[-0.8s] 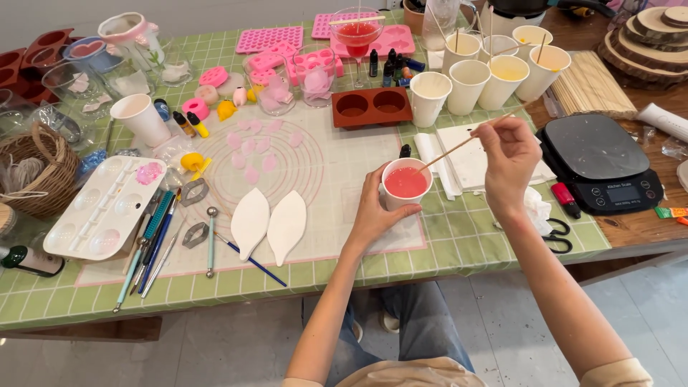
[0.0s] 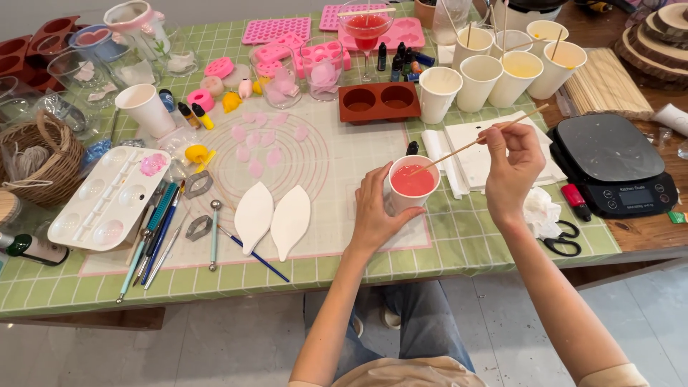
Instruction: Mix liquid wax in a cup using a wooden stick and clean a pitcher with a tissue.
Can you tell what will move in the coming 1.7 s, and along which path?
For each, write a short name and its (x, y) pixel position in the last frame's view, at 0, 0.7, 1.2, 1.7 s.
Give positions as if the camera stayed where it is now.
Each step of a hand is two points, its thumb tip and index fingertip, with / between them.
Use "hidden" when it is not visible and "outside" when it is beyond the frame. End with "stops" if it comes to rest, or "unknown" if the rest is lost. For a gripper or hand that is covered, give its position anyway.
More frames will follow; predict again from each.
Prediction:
thin wooden stirring stick: (479, 139) (481, 143) (460, 151) (464, 152)
left hand: (426, 214)/(392, 163) (424, 217)/(390, 165) (406, 200)/(360, 159) (214, 199)/(185, 188)
right hand: (492, 130)/(496, 129) (486, 136)/(494, 132) (450, 149)/(458, 134) (460, 171)/(464, 152)

